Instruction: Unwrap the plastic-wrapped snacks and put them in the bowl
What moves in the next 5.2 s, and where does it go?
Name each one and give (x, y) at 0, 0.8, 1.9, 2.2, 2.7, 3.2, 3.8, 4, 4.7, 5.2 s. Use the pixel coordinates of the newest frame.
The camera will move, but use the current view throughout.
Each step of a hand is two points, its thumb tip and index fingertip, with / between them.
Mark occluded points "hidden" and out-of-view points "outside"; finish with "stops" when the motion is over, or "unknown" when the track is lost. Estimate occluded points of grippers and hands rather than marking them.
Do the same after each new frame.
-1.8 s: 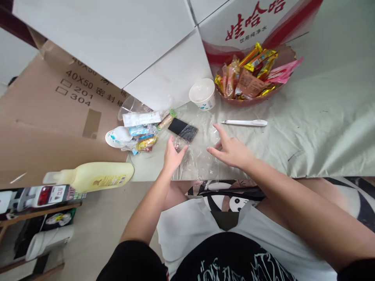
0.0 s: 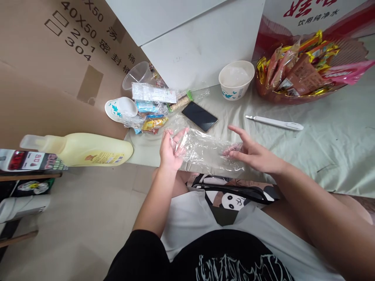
clear plastic wrap: (202, 148) (213, 146) (221, 133) (227, 159) (218, 163) (229, 139) (216, 144) (215, 136) (218, 136) (220, 134)
left hand: (169, 126)/(173, 135) (175, 124)/(180, 132) (190, 129)/(186, 132) (195, 126)/(191, 131) (205, 133)/(214, 134) (188, 108)/(206, 111) (216, 132)/(215, 131) (211, 129)/(211, 124) (210, 128)/(205, 129) (211, 134)/(214, 133)
right hand: (229, 149)/(226, 128) (242, 140)/(234, 126) (262, 124)/(263, 126) (269, 119)/(260, 123) (217, 153)/(223, 161) (231, 124)/(229, 134) (222, 136)/(224, 135) (226, 133)/(225, 128) (227, 134)/(232, 123) (225, 133)/(228, 135)

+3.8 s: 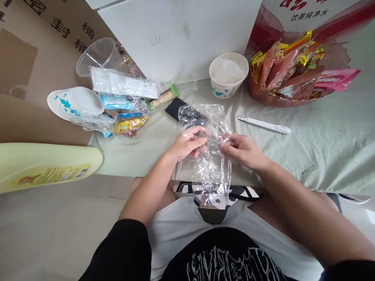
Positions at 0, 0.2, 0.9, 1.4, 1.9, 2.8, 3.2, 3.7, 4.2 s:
pink and orange snack packet: (284, 67) (284, 67) (284, 67) (284, 67) (284, 67) (284, 67) (284, 67) (284, 67) outside
clear plastic wrap: (210, 152) (208, 143) (212, 144) (214, 140) (217, 140) (212, 132) hidden hidden hidden
white paper bowl with blue print: (228, 75) (228, 75) (228, 75) (228, 75) (228, 75) (228, 75) (228, 75) (227, 72) (344, 52)
red bowl of snacks: (298, 72) (298, 72) (298, 72) (298, 72) (298, 72) (298, 72) (298, 72) (301, 67) outside
left hand: (210, 139)/(208, 136) (204, 136)/(203, 128) (203, 135)/(196, 134) (204, 141)/(206, 138) (195, 134)/(191, 140) (211, 129)/(210, 122) (230, 76)/(225, 76) (230, 88)/(225, 90) (343, 62)/(336, 65)
right hand: (217, 144)/(218, 141) (222, 140)/(218, 133) (223, 141)/(227, 127) (220, 140)/(222, 141) (235, 130)/(237, 136) (234, 143)/(228, 136) (314, 110)/(310, 102) (285, 102)/(297, 100) outside

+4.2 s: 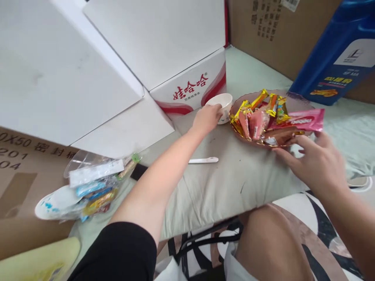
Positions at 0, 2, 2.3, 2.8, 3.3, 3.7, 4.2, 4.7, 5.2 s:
white paper bowl with blue print: (57, 204) (57, 204) (57, 204) (57, 204) (48, 209) (70, 191) (66, 185) (63, 178) (155, 156)
clear plastic bowl: (82, 162) (82, 162) (82, 162) (82, 162) (75, 166) (70, 170) (70, 167) (70, 163) (186, 154)
left hand: (220, 115)/(220, 115) (207, 133)/(211, 129) (150, 179)/(156, 170) (112, 208)/(121, 194) (122, 195)/(128, 189) (114, 196)/(119, 190) (115, 196)/(119, 190) (118, 195)/(121, 190) (137, 188)/(139, 184)

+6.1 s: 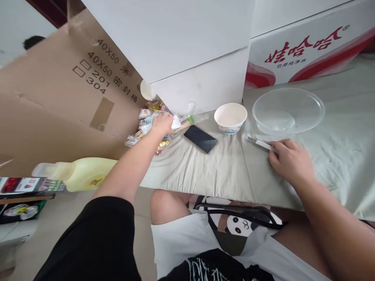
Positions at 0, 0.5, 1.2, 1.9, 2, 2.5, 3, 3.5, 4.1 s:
white craft knife: (262, 144) (259, 152) (255, 148) (250, 147) (247, 150) (256, 159) (252, 148) (248, 149) (248, 150)
white snack packets: (173, 122) (198, 139) (239, 153) (247, 169) (248, 170) (243, 155) (251, 156) stops
clear plastic wrap: (173, 122) (197, 142) (240, 156) (248, 172) (248, 173) (243, 158) (250, 157) stops
left hand: (172, 131)/(171, 118) (206, 135)/(198, 122) (234, 143)/(228, 137) (253, 162)/(241, 142) (251, 158)/(241, 145) (239, 146)/(229, 140) (249, 153)/(243, 143) (250, 152)/(238, 146) (245, 150)/(235, 147)
right hand: (271, 151)/(266, 144) (255, 161)/(257, 161) (243, 156)/(248, 155) (246, 150)/(243, 152) (244, 153)/(239, 153) (248, 165)/(246, 162) (248, 153)/(250, 152) (251, 157)/(247, 161) (251, 158)/(253, 169)

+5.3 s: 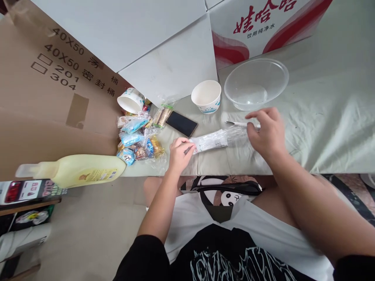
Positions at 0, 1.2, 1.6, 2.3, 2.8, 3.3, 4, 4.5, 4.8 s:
white craft knife: (243, 125) (253, 126) stops
white snack packets: (209, 141) (218, 142) (225, 137) (218, 140) (257, 86) stops
clear plastic wrap: (220, 138) (208, 141) (211, 139) (188, 137) (196, 135) (199, 151) (202, 141) (198, 145) (195, 144)
left hand: (194, 146)/(196, 147) (198, 135)/(199, 138) (198, 137)/(201, 139) (181, 132)/(182, 138) (185, 133)/(184, 141) (177, 136)/(184, 155) (196, 141)/(193, 142) (166, 136)/(168, 140) (160, 134)/(154, 130)
right hand: (248, 125)/(240, 120) (209, 156)/(210, 148) (218, 147)/(219, 142) (219, 151)/(224, 143) (262, 91)/(268, 78) (200, 148)/(204, 141) (220, 124)/(221, 132) (232, 122)/(232, 120) (234, 128)/(230, 116)

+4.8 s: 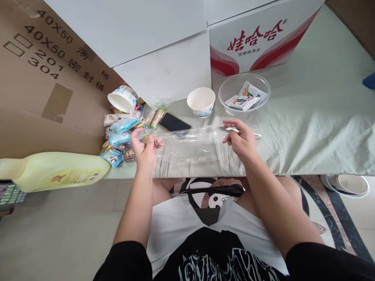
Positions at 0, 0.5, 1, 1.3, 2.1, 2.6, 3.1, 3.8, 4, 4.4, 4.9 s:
clear plastic wrap: (190, 145) (193, 139) (188, 176) (185, 164) (192, 155) (194, 137) (195, 137) (205, 138) (199, 124) hidden hidden
left hand: (156, 134)/(149, 130) (166, 132)/(164, 133) (178, 142)/(172, 148) (164, 129)/(181, 135) (180, 142)/(185, 149) (186, 139)/(188, 130) (186, 137)/(185, 134) (204, 138)/(206, 133) (196, 119)/(196, 114) (203, 106)/(206, 101) (175, 107)/(175, 107)
right hand: (227, 132)/(223, 121) (221, 124)/(221, 128) (208, 143)/(206, 140) (185, 166)/(191, 168) (201, 141)/(201, 143) (199, 139)/(206, 131) (198, 137)/(203, 136) (204, 141)/(204, 128) (218, 129)/(219, 122) (227, 123)/(225, 121) (223, 126)/(221, 124)

